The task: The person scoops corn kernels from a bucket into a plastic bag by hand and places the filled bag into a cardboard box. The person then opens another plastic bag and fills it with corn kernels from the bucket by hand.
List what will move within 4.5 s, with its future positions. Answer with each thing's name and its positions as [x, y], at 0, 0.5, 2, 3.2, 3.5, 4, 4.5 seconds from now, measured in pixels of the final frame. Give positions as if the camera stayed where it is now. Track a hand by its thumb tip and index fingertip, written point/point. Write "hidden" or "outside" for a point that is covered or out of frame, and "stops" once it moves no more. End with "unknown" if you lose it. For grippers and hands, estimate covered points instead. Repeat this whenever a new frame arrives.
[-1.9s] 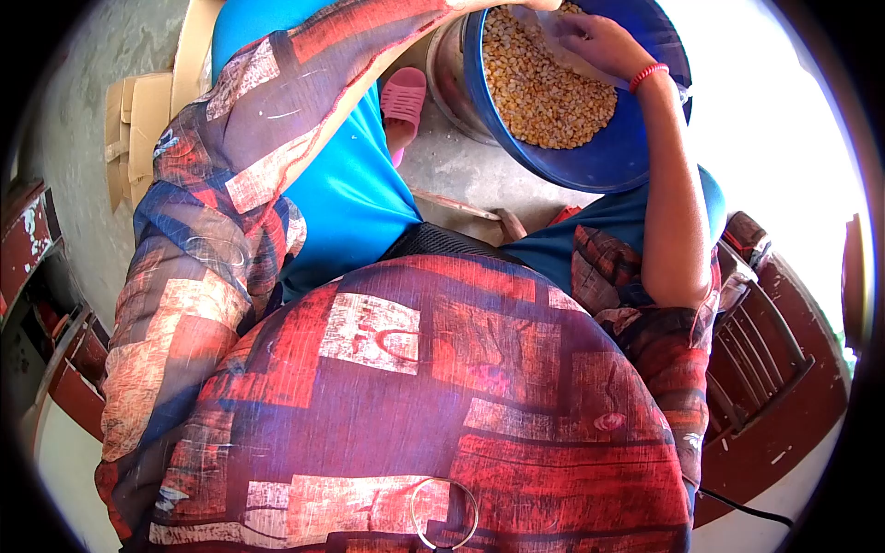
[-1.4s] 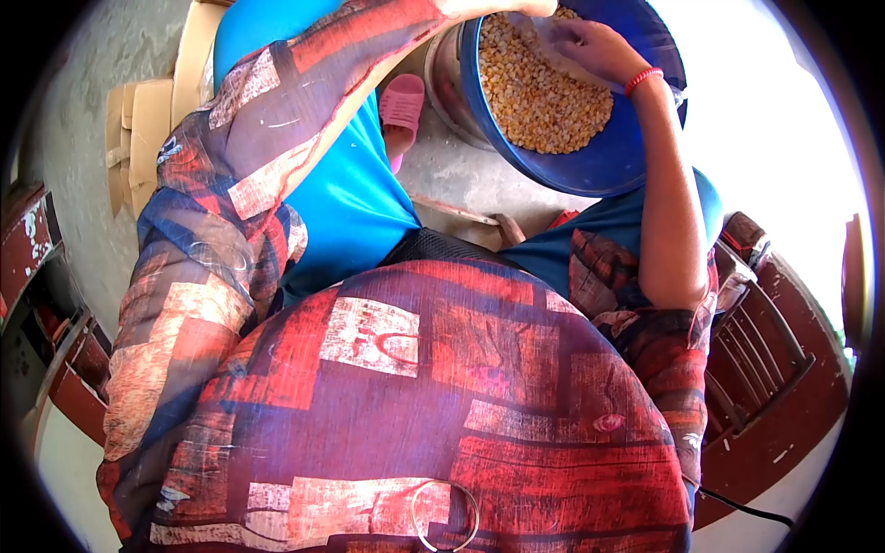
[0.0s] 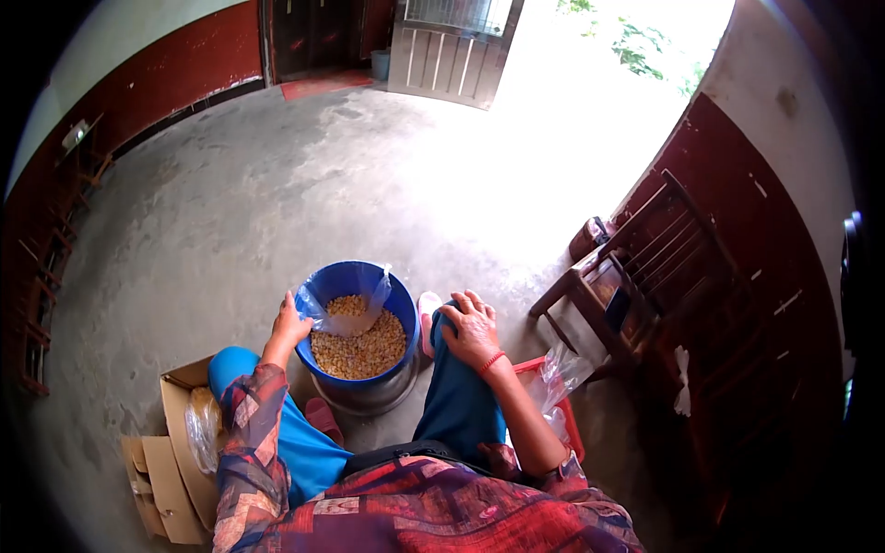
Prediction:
clear plastic bag with corn kernels: [346, 307] [342, 295] [348, 322] stops
left hand: [309, 319]/[284, 289] [309, 329]/[283, 308] [306, 372]/[299, 351] [347, 378]/[475, 403] [354, 401]/[467, 414] [377, 440]/[459, 424] [395, 461]/[453, 430]
right hand: [447, 329]/[443, 310] [447, 337]/[442, 321] [411, 315]/[399, 307] [411, 311]/[405, 292] [412, 314]/[405, 297] [412, 317]/[403, 305] [411, 318]/[404, 307]

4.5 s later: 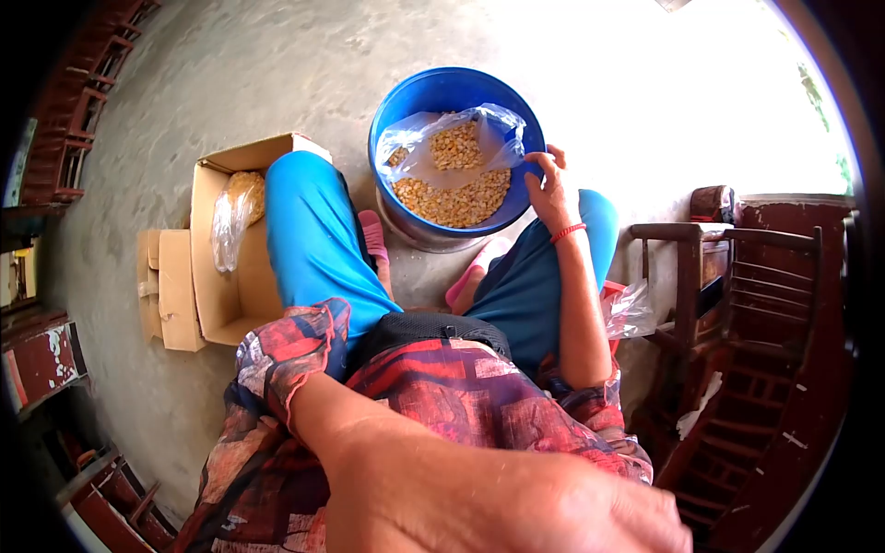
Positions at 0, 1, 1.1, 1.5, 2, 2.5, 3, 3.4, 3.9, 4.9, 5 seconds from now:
clear plastic bag with corn kernels: [452, 148] [452, 148] [452, 148] [452, 148] [452, 148] [452, 148] [452, 148] [438, 148] [434, 154] [468, 142] [465, 145]

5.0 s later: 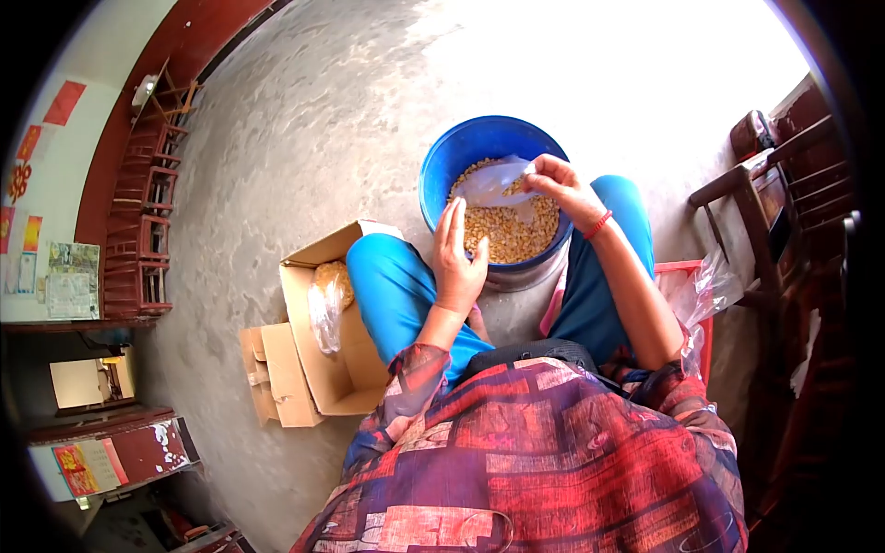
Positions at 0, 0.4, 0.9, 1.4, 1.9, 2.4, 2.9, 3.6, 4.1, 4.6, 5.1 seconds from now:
clear plastic bag with corn kernels: [499, 185] [505, 198] [497, 215] [503, 219] [492, 212] [497, 215] [492, 221] [498, 228] [497, 225] [497, 226] [494, 216]
left hand: [484, 241]/[459, 199] [505, 207]/[509, 196] [456, 178]/[475, 191] [521, 227]/[523, 196] [470, 172]/[492, 179] [491, 193]/[500, 199] [477, 187]/[496, 209] [487, 191]/[496, 215] [469, 182]/[494, 192] [493, 199]/[499, 198] [490, 199]/[496, 190]
right hand: [529, 179]/[526, 181] [520, 206]/[508, 197] [535, 189]/[519, 173] [508, 219]/[502, 213] [530, 184]/[521, 172] [529, 189]/[517, 176] [513, 210]/[514, 203] [508, 205]/[506, 201] [509, 198]/[508, 203] [508, 228]/[506, 225] [509, 233]/[510, 233]

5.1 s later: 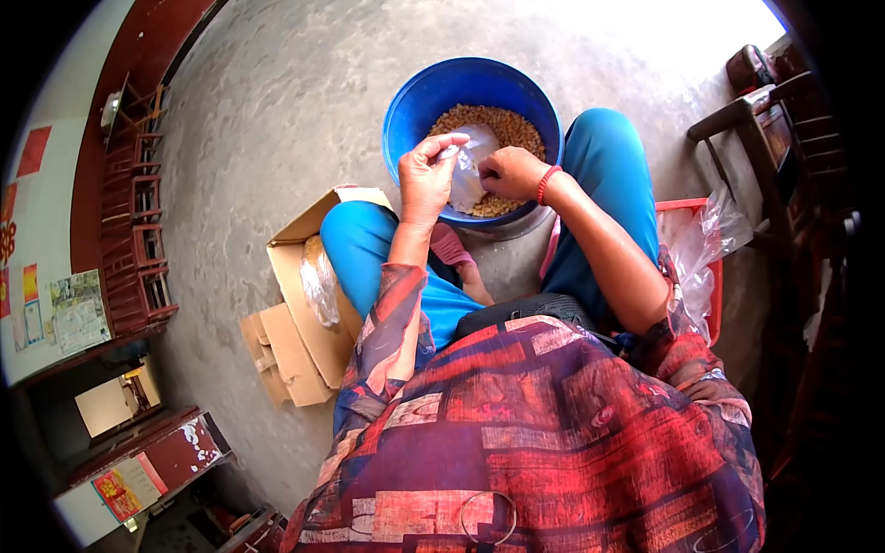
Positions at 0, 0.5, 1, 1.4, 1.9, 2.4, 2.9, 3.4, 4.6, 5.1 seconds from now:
clear plastic bag with corn kernels: [470, 166] [467, 167] [468, 189] [469, 194] [467, 184] [471, 177] [471, 174] [467, 167] [464, 174] [212, 250]
left hand: [457, 149]/[463, 139] [460, 179]/[467, 171] [465, 183]/[469, 173] [465, 186]/[464, 182] [466, 175]/[459, 175] [463, 178]/[459, 175] [465, 179]/[459, 177] [464, 184]/[455, 188] [475, 167]/[471, 169] [254, 128]/[282, 122]
right hand: [487, 182]/[489, 183] [488, 175]/[474, 159] [480, 186]/[478, 179] [484, 194]/[473, 182] [485, 176]/[472, 173] [477, 159]/[465, 154] [482, 158]/[476, 155] [482, 145]/[475, 142] [484, 137]/[476, 132] [531, 104]/[517, 85]

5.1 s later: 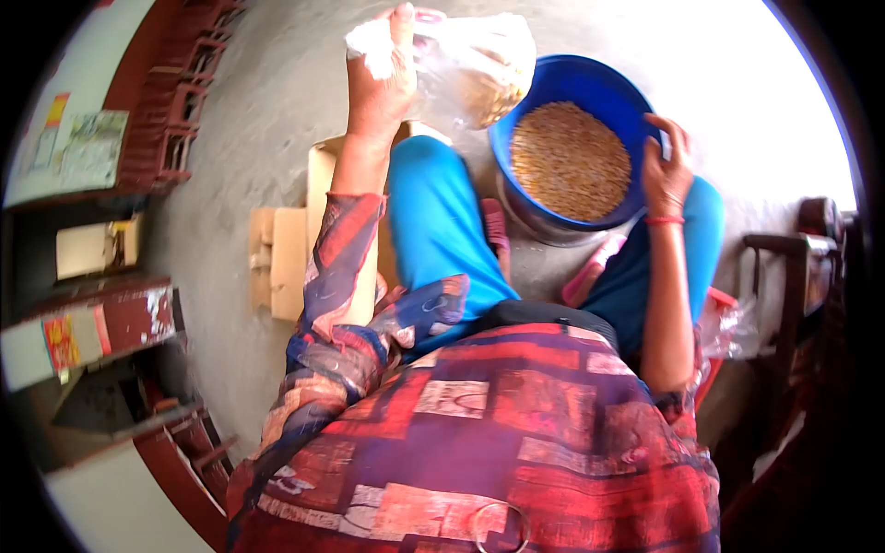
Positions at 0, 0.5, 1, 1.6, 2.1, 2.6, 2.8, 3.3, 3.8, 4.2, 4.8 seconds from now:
clear plastic bag with corn kernels: [463, 69] [336, 189] [365, 195] [356, 193] stops
left hand: [411, 11]/[437, 23] [321, 156]/[336, 156] [349, 171]/[356, 174] [379, 133]/[379, 125] [452, 147]/[452, 132] [467, 139]/[466, 128] [488, 112]/[495, 106] [553, 78]/[552, 79] [528, 80]/[527, 66] [522, 87]/[525, 75] [523, 89]/[527, 76]
right hand: [654, 141]/[652, 119] [644, 154]/[649, 119] [646, 159]/[639, 129] [643, 158]/[637, 131] [639, 156]/[636, 131] [638, 157]/[635, 136] [642, 161]/[637, 139] [644, 163]/[640, 142] [642, 164]/[638, 144] [708, 200]/[706, 174] [637, 389]/[636, 384]

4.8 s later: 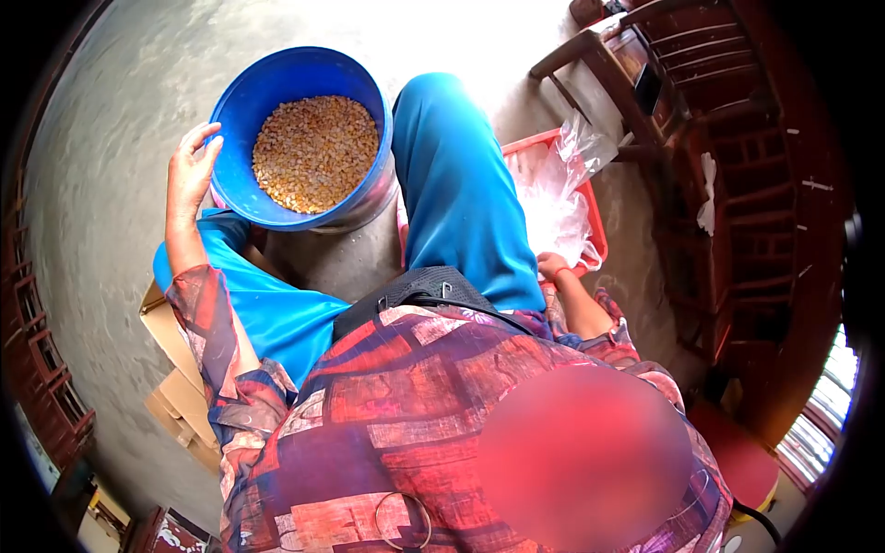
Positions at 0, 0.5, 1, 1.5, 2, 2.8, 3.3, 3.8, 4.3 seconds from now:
blue plastic bucket: [303, 140] [301, 139] [295, 140] [276, 146] stops
empty translucent plastic bag: [550, 214] [550, 209] [555, 182] [360, 70] [282, 191] [308, 166] [289, 151] [299, 135] [328, 162]
left hand: [220, 140]/[218, 125] [219, 143]/[218, 128] [222, 141]/[218, 126] [214, 125]/[206, 108] [225, 159]/[226, 102] [265, 171]/[265, 124] [244, 136]/[251, 146] [237, 130]/[238, 133] [286, 151]/[289, 154]
right hand: [537, 265]/[533, 262] [546, 224]/[541, 217] [551, 189]/[553, 183] [408, 46]/[379, 43] [277, 231]/[303, 229] [310, 140]/[297, 135] [292, 186]/[290, 165] [289, 149]/[316, 151] [303, 161]/[298, 162]

